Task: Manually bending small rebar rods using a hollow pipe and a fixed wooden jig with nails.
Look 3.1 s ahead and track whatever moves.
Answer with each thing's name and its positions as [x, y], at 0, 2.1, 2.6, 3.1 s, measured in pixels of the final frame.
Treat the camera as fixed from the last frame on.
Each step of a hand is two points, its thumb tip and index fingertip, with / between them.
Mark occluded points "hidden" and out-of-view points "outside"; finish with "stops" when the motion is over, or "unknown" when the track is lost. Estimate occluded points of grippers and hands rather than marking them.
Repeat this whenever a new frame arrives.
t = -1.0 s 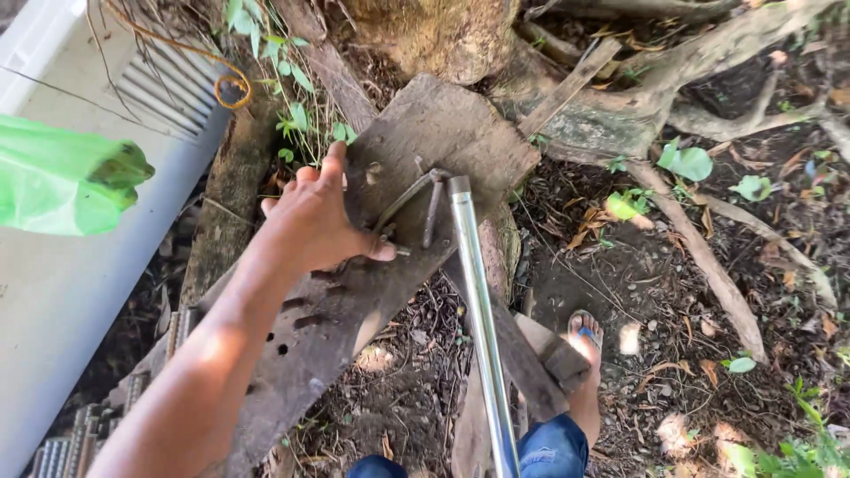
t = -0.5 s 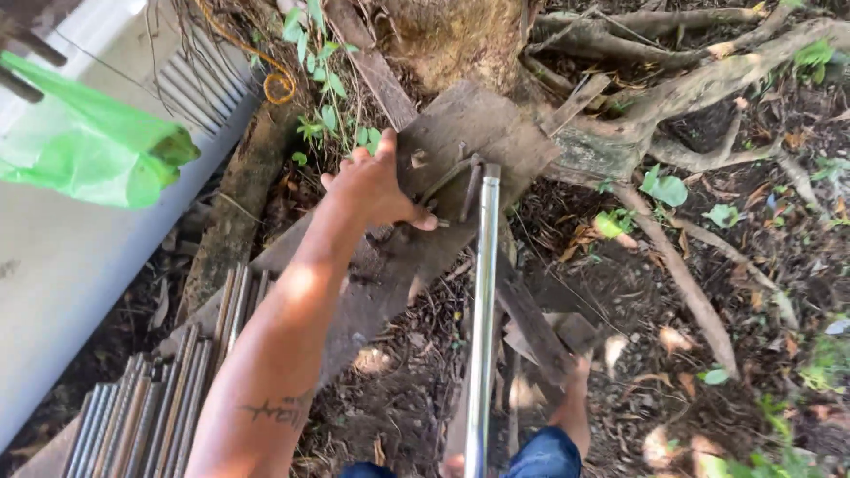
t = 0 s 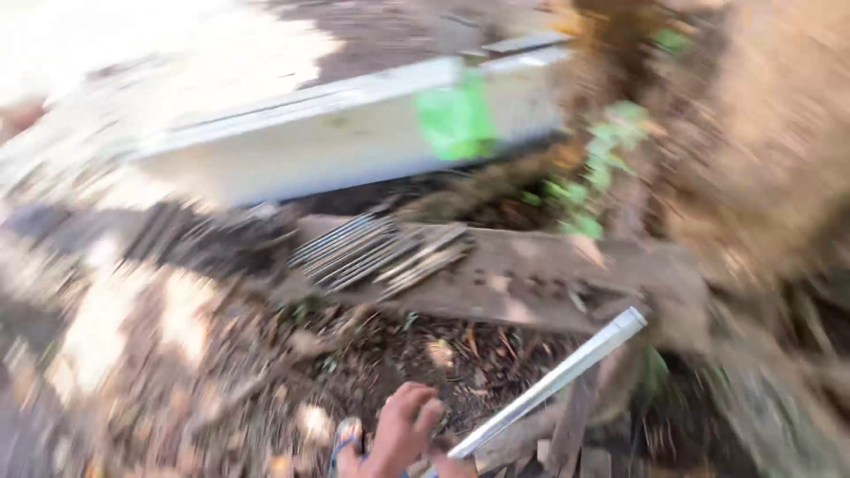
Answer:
hollow silver metal pipe: [542, 390] hidden [557, 421] [489, 397]

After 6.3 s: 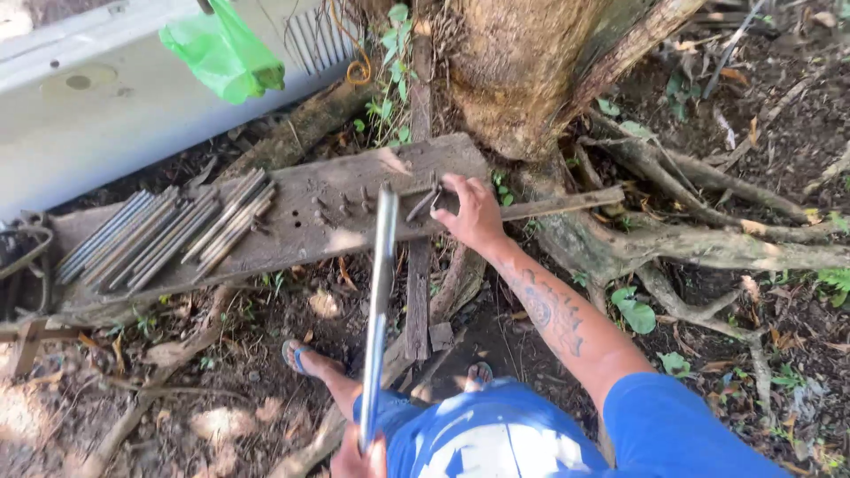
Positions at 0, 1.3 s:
small bent rebar rod: [421, 191] [411, 177]
left hand: [388, 456]/[375, 440] [399, 432]/[386, 424]

